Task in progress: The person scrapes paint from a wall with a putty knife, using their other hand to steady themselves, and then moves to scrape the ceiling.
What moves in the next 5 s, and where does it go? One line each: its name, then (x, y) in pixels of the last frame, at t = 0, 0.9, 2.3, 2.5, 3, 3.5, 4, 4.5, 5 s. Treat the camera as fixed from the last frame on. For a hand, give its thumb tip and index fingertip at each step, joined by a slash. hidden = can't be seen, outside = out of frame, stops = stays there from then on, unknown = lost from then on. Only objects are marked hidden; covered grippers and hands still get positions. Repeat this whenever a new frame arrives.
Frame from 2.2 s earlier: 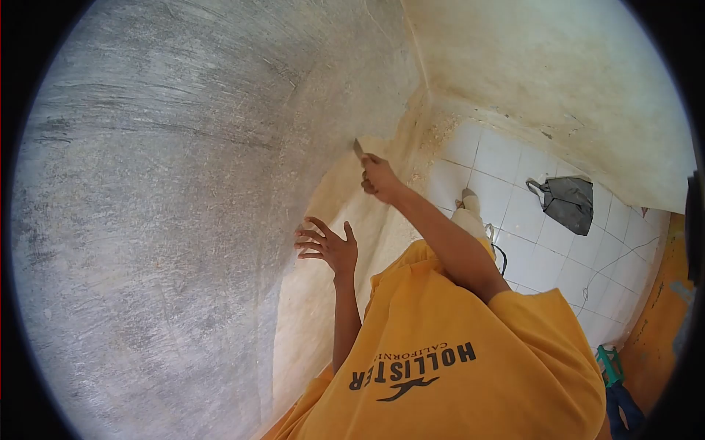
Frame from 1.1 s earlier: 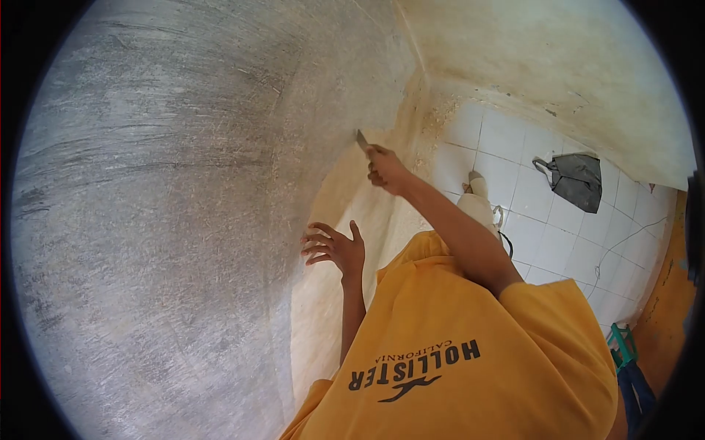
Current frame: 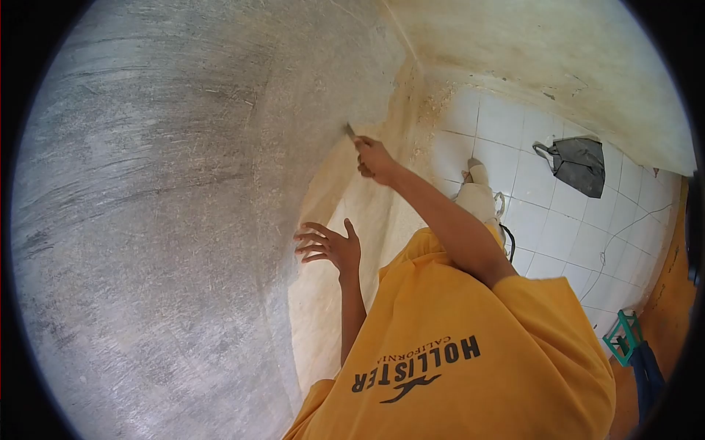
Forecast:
metal putty knife: (355, 139) (359, 131) (363, 130) (358, 134) (374, 157) (388, 172) (312, 236) (302, 276) (303, 278)
left hand: (347, 219)/(304, 223) (359, 201)/(324, 187) unknown
right hand: (354, 140)/(349, 142) (359, 135)/(353, 140) (362, 130)/(358, 133) (361, 131)/(361, 135) (376, 161)/(373, 157) (387, 176)/(384, 176) (318, 249)/(316, 236) (302, 286)/(306, 272) (303, 284)/(306, 273)

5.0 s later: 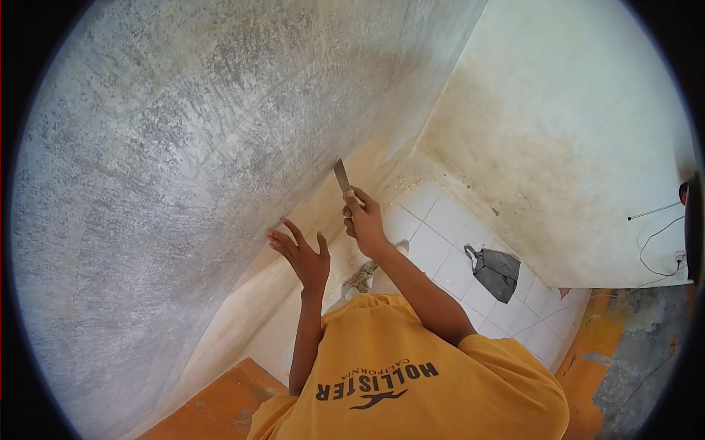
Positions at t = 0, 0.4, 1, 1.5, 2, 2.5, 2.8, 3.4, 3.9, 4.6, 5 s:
metal putty knife: (346, 188) (356, 176) (359, 172) (363, 171) (351, 181) (354, 181) (359, 174) (360, 172) (367, 167) (363, 170) (366, 158)
right hand: (349, 190)/(346, 189) (356, 182)/(352, 181) (358, 181)/(354, 177) (360, 176)/(356, 179) (354, 183)/(353, 181) (356, 183)/(352, 187) (361, 176)/(356, 180) (361, 176)/(357, 178) (368, 172)/(362, 176) (367, 168)/(363, 171) (364, 166)/(365, 162)

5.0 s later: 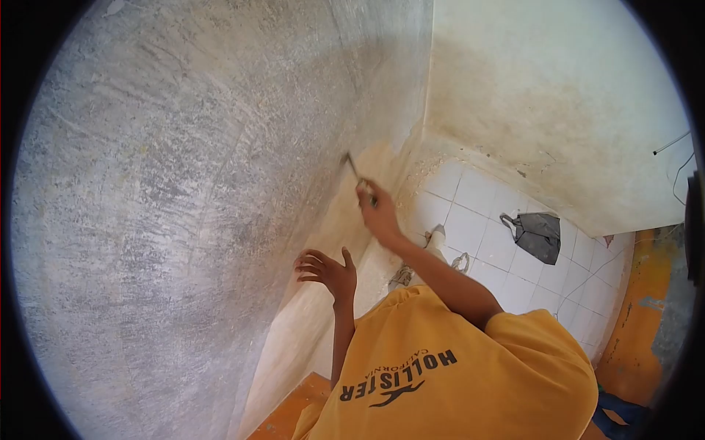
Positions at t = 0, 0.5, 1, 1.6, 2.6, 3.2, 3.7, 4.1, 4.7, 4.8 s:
metal putty knife: (358, 177) (351, 193) (341, 222) (345, 220) (353, 204) (349, 212) (359, 190) (350, 215) (350, 209) (358, 197)
left hand: (343, 248)/(304, 251) (342, 253)/(306, 250) (330, 277)/(294, 276) (331, 273)/(295, 272) (335, 269)/(295, 272) stops
right hand: (358, 187)/(359, 180) (354, 206)/(352, 194) (344, 229)/(344, 218) (347, 228)/(344, 222) (354, 214)/(350, 211) (351, 221)/(348, 218) (360, 195)/(356, 192) (353, 216)/(351, 214) (354, 214)/(349, 216) (361, 202)/(356, 204)

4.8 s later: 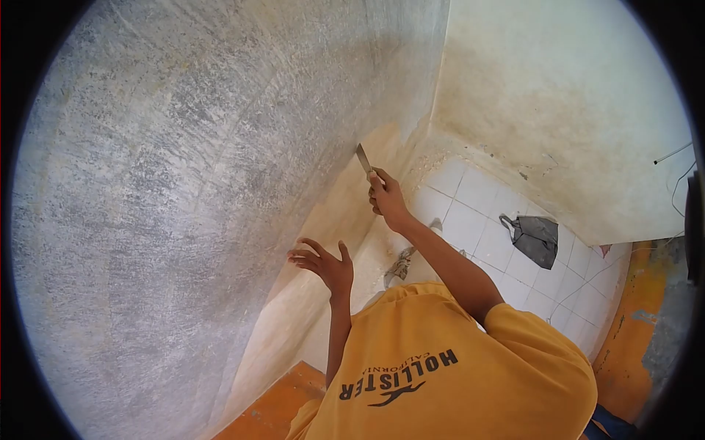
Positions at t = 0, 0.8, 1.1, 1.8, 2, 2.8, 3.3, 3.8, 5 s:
metal putty knife: (368, 169) (366, 170) (364, 169) (373, 159) (378, 152) (367, 164) (385, 142) (374, 154) (442, 178)
right hand: (370, 174)/(365, 176) (369, 171)/(364, 171) (366, 174)/(362, 173) (374, 166)/(369, 168) (378, 159)/(372, 158) (370, 170)/(364, 169) (385, 143)/(379, 143) (378, 150)/(375, 153) (466, 179)/(442, 161)

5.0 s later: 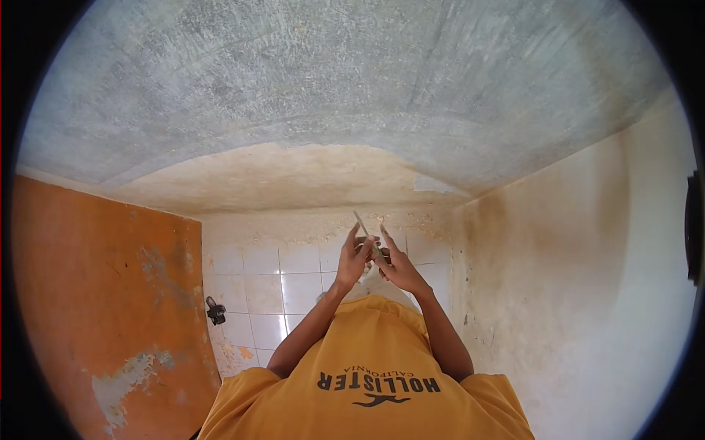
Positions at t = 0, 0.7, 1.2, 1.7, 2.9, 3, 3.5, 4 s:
metal putty knife: (367, 234) (361, 237) (423, 169) (388, 159) (368, 160) (372, 158) (349, 158) (353, 159)
left hand: (370, 237)/(359, 224) (363, 240)/(358, 227) (427, 173)/(410, 163) (397, 159)/(382, 153) (379, 162)/(363, 156) (384, 164)/(370, 157) (362, 160)/(346, 155) (358, 160)/(343, 154)
right hand: (376, 257)/(383, 226) (430, 237)/(432, 218) (461, 166)/(450, 151) (460, 146)/(448, 138) (437, 143)/(426, 142) (435, 143)/(424, 140) (429, 146)/(419, 142) (434, 150)/(426, 150)

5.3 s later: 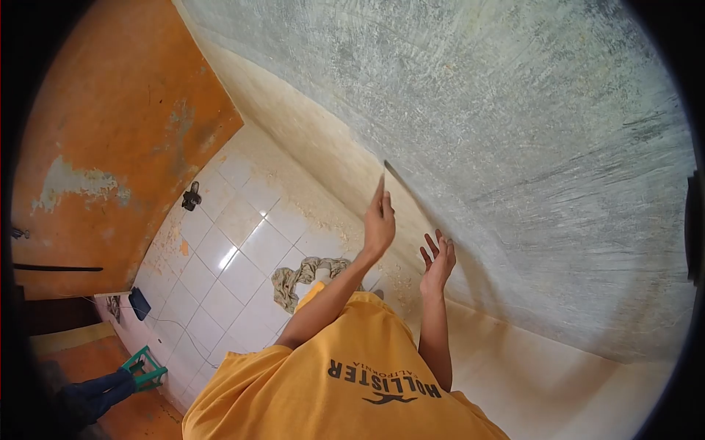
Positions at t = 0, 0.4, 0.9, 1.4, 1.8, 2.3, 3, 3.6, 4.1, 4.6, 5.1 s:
metal putty knife: (382, 185) (366, 169) (382, 186) (377, 180) (377, 180) (382, 185) (371, 174) (356, 164) stops
left hand: (386, 193)/(381, 177) (372, 178)/(366, 163) (388, 193)/(383, 178) (382, 190)/(378, 176) (382, 191)/(377, 175) (386, 191)/(378, 174) (376, 182)/(371, 167) (363, 170)/(360, 156) (356, 168)/(354, 155) (353, 168)/(353, 157) (356, 167)/(355, 152)
right hand: (443, 238)/(451, 237) (440, 236)/(450, 239) (438, 235)/(450, 238) (439, 236)/(450, 237) (439, 237)/(451, 238) (437, 239)/(447, 238) (432, 235)/(446, 235) (426, 230)/(444, 235) (419, 228)/(440, 230) (411, 219)/(424, 214) (412, 220)/(424, 216)

